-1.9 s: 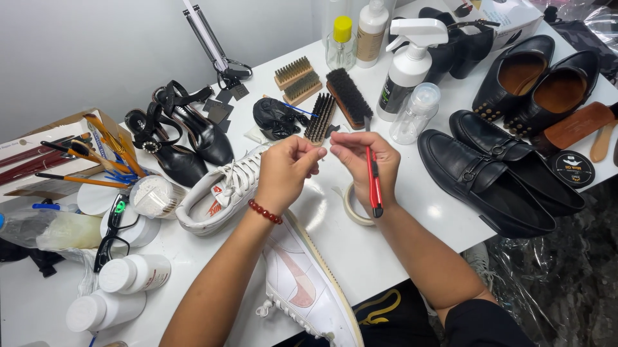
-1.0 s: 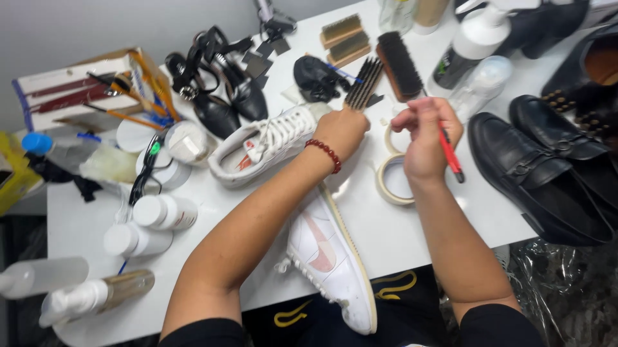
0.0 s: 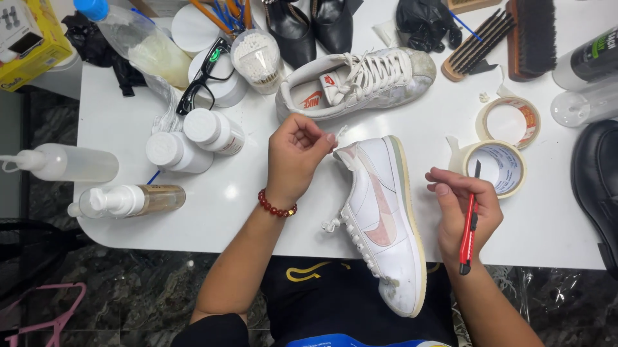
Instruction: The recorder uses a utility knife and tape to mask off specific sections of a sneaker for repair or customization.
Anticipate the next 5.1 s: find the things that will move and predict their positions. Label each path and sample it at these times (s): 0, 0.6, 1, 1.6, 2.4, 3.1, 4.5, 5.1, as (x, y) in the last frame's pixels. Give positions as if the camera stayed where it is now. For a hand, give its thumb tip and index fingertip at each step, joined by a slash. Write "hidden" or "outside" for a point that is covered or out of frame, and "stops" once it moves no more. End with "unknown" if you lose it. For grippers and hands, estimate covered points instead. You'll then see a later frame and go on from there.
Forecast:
red utility knife: (469, 227) (473, 240) (479, 224) (461, 278) (440, 262) (432, 262) (429, 271) (379, 289)
white sneaker with pink swoosh: (381, 222) (381, 222) (382, 222) (366, 233) (340, 210) (337, 213) stops
left hand: (331, 133)/(322, 132) (451, 105)/(457, 87) (340, 167)/(328, 139) (350, 226)/(354, 179) (318, 224)/(296, 193) (305, 233)/(288, 192) (306, 237)/(287, 192) (313, 253)/(287, 216)
right hand: (442, 185)/(452, 180) (463, 209)/(457, 192) (441, 198)/(437, 182) (422, 265)/(435, 253) (417, 259)/(416, 244) (419, 258)/(411, 252) (414, 272)/(413, 254) (359, 294)/(372, 281)

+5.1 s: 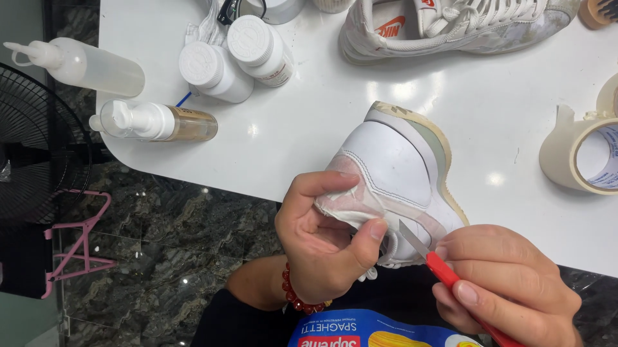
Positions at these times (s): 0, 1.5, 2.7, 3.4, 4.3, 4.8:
red utility knife: (462, 287) (493, 294) (501, 292) (505, 299) (471, 308) (445, 312)
white sneaker with pink swoosh: (396, 183) (400, 206) (363, 206) (364, 210) (408, 214) (400, 213)
left hand: (375, 226)/(352, 177) (376, 274)/(361, 255) (364, 303)/(356, 313) (369, 292)/(362, 307) (379, 266)/(340, 243) (383, 281)/(347, 256)
right hand: (426, 284)/(458, 278) (392, 272)/(456, 299) (419, 308)/(488, 310) (415, 309)/(481, 318) (466, 320)/(501, 306) (437, 329)/(464, 322)

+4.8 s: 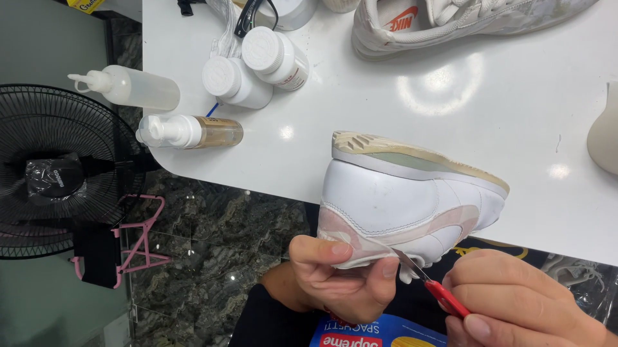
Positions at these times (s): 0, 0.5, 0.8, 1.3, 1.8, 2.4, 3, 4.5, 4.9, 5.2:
red utility knife: (449, 301) (445, 304) (442, 303) (441, 302) (443, 306) (446, 310) (445, 309) (441, 313) (441, 313) (455, 316)
left hand: (392, 271)/(350, 245) (391, 271)/(343, 248) (389, 270)/(341, 248) (381, 265)/(340, 243) (388, 269)/(349, 247) (393, 278)/(394, 244) (387, 271)/(353, 245) (387, 263)/(346, 251) stops
right hand: (445, 319)/(464, 311) (442, 323)/(461, 316) (441, 324)/(455, 313) (448, 331)/(441, 311) (452, 328)/(448, 306) (450, 330)/(451, 314) (451, 327)/(453, 312) (448, 334)/(448, 311) (450, 333)/(450, 309) (470, 331)/(462, 308)

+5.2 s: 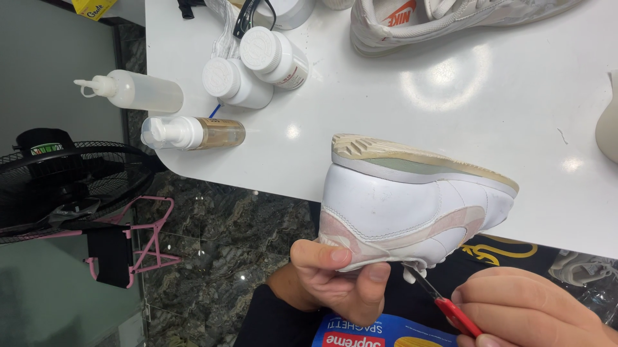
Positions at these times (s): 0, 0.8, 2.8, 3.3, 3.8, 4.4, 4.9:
red utility knife: (457, 315) (452, 311) (447, 315) (447, 317) (447, 315) (449, 312) (546, 316)
left hand: (382, 268)/(344, 247) (388, 287)/(405, 246) (361, 264)/(404, 255) (375, 303)/(399, 259) (349, 259)/(400, 238) (375, 280)/(393, 239) (384, 267)/(339, 233)
right hand: (473, 330)/(464, 306) (476, 331)/(462, 300) (457, 329)/(458, 302) (461, 331)/(457, 302) (460, 330)/(458, 300) (461, 326)/(461, 304) (546, 334)/(576, 312)

